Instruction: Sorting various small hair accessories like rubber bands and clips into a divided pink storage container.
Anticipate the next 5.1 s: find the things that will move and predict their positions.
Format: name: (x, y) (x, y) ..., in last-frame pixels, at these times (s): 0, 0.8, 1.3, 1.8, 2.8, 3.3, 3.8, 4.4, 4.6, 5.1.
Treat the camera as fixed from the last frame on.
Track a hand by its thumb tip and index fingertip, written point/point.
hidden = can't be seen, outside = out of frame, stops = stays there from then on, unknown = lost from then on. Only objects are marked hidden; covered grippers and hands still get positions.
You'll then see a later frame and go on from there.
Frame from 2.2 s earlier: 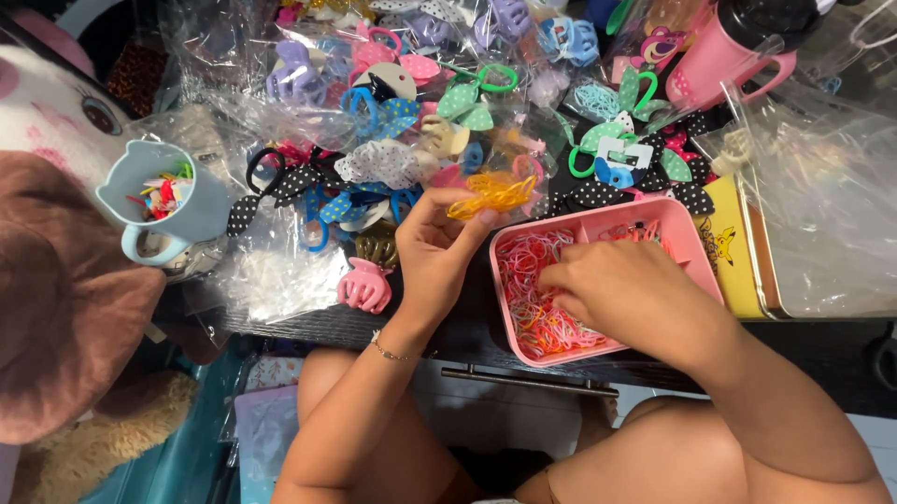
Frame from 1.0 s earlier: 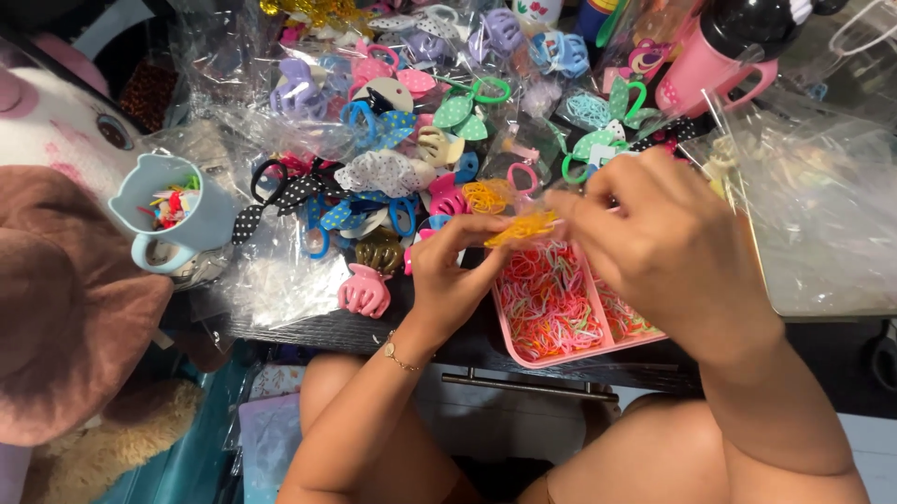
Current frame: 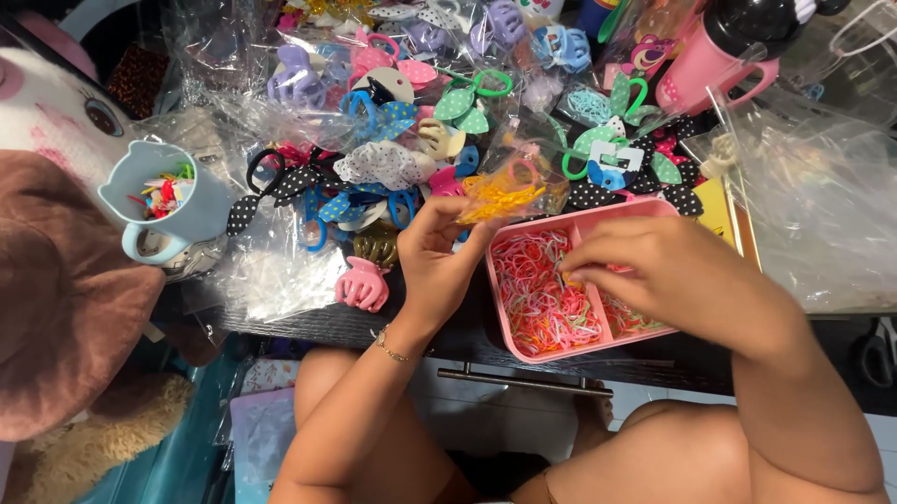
small clear bag of yellow rubber bands: (502, 200) (507, 211) (516, 235) (483, 206) (515, 222) (523, 224) (525, 231) (519, 226) (519, 226) (497, 210)
left hand: (492, 222)/(473, 211) (496, 230)/(487, 221) (539, 253)/(519, 181) (489, 215)/(473, 192) (520, 237)/(514, 215) (518, 239)/(518, 221) (516, 240)/(521, 222) (523, 237)/(518, 220) (525, 239)/(517, 219) (504, 223)/(491, 208)
right hand: (576, 281)/(564, 272) (558, 264)/(596, 146) (536, 224)/(542, 207) (566, 289)/(583, 277) (606, 226)/(616, 216) (564, 203)/(563, 197) (558, 209)/(549, 200) (553, 221)/(557, 186) (571, 202)/(571, 190) (704, 150)/(687, 74)

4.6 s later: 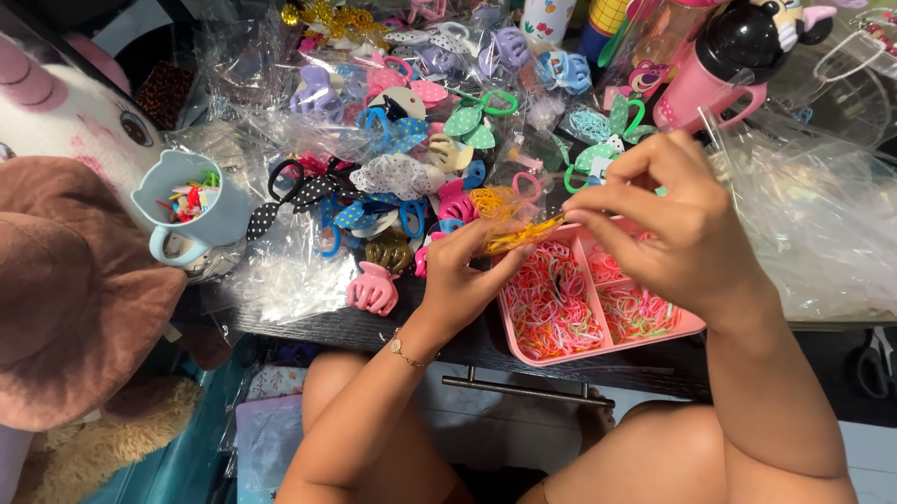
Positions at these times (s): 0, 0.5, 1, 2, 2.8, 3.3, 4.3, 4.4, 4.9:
small clear bag of yellow rubber bands: (524, 234) (503, 220) (492, 215) (500, 219) (516, 240) (498, 216) stops
left hand: (529, 247)/(522, 228) (509, 232)/(497, 218) (498, 227)/(480, 205) (504, 233)/(489, 209) (521, 248)/(516, 234) (504, 226)/(491, 205) (509, 231)/(493, 210) (509, 232)/(495, 211) (508, 232)/(498, 217)
right hand: (573, 211)/(573, 200) (697, 165)/(679, 96) (534, 318)/(529, 313) (525, 325)/(523, 320) (536, 232)/(521, 213) (559, 335)/(557, 329) (549, 332)/(553, 322) (558, 328)/(558, 317) (581, 297)/(579, 302)

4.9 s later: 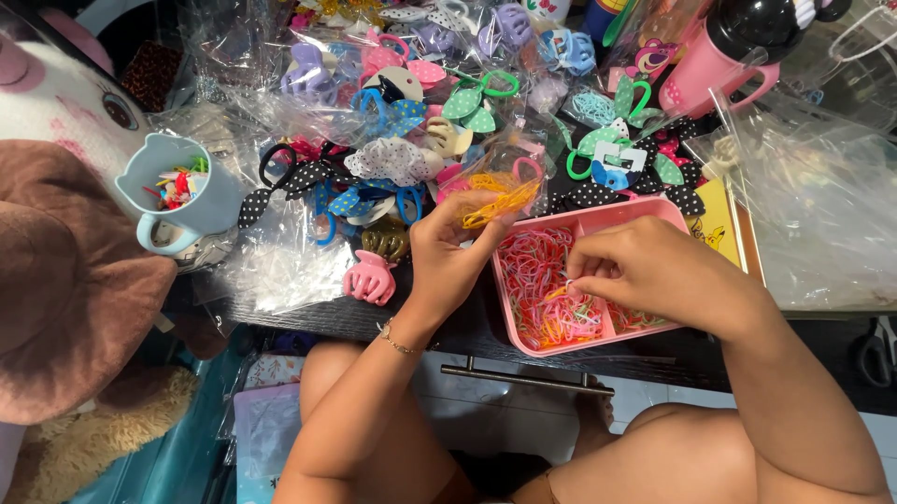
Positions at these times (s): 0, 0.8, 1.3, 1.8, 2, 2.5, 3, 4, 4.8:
small clear bag of yellow rubber bands: (502, 203) (504, 205) (504, 206) (504, 205) (504, 205) (509, 209) (531, 227) (549, 234) (670, 163)
left hand: (507, 218)/(497, 202) (509, 218)/(495, 196) (509, 218)/(496, 195) (508, 219)/(495, 196) (510, 217)/(496, 195) (519, 222)/(510, 205) (521, 232)/(525, 216) (538, 237)/(539, 214) (557, 301)/(580, 252)
right hand: (582, 285)/(580, 290) (553, 308)/(555, 303) (569, 288)/(558, 269) (572, 324)/(567, 319) (560, 333)/(560, 313) (575, 284)/(582, 287) (570, 216)/(571, 218) (564, 227)/(564, 233) (689, 176)/(693, 165)

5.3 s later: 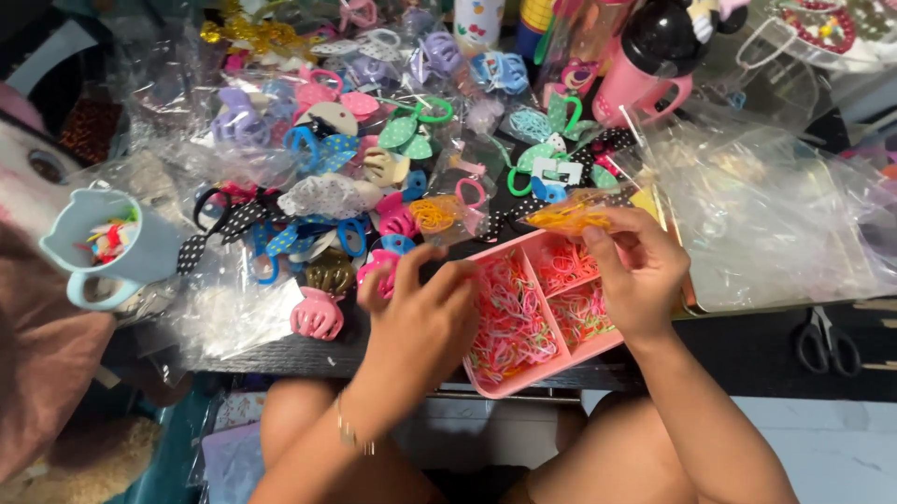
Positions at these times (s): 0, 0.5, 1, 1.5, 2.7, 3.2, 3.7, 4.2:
small clear bag of yellow rubber bands: (569, 216) (565, 220) (549, 229) (546, 249) (539, 275) (523, 282) (504, 297) (506, 294)
pink divided storage container: (547, 305) (539, 323) (536, 322) (540, 310) stops
left hand: (461, 303)/(473, 299) (514, 401)/(504, 389) (480, 334)/(472, 346) (476, 313)/(469, 321) (484, 298)/(491, 293) (465, 302)/(471, 300) (475, 318)/(478, 314) (477, 311)/(489, 309)
right hand: (591, 227)/(598, 213) (585, 232)/(592, 220) (570, 236)/(577, 227) (561, 252)/(565, 243) (556, 278)/(556, 268) (546, 281)/(535, 276) (533, 297)/(531, 302) (534, 293)/(528, 296)

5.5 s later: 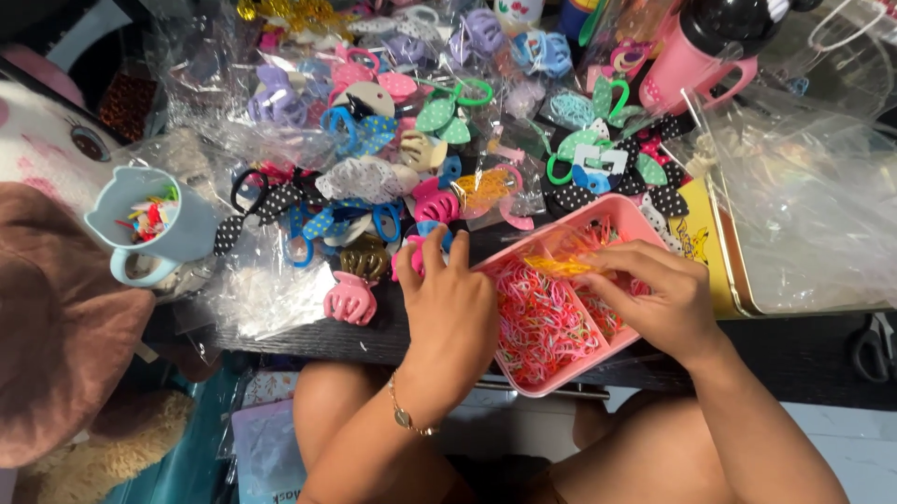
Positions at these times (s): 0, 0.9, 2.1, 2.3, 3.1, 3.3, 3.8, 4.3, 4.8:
left hand: (482, 293)/(480, 301) (503, 279)/(508, 281) (487, 300)/(480, 298) (482, 308)/(476, 304) (497, 299)/(494, 292) (489, 302)/(491, 300) (471, 294)/(476, 285) (501, 299)/(502, 291) (504, 292)/(506, 285)

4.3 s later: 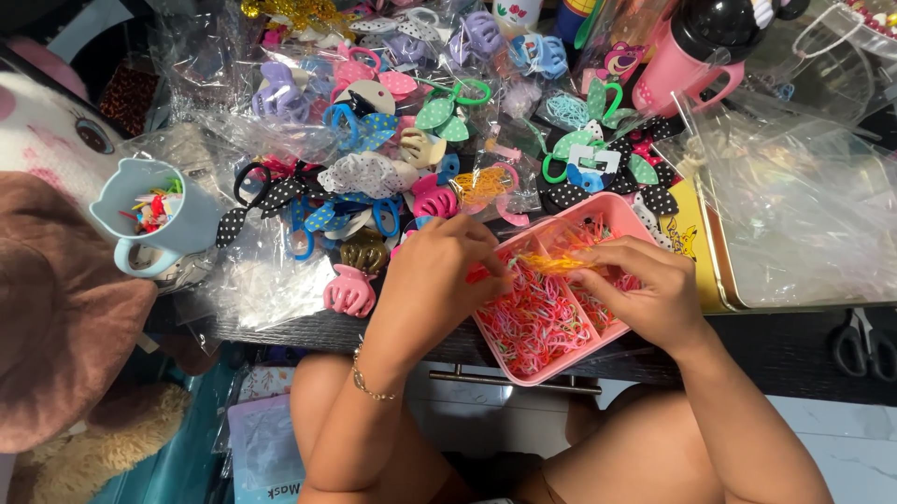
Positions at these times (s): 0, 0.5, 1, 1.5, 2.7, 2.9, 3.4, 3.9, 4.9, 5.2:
left hand: (497, 288)/(499, 280) (501, 279)/(503, 273) (524, 240)/(538, 233) (533, 244)/(533, 247) (497, 289)/(499, 284) (497, 281)/(495, 286) (507, 295)/(507, 290) (487, 295)/(502, 279) (487, 285)/(493, 292) (493, 296)/(502, 295)

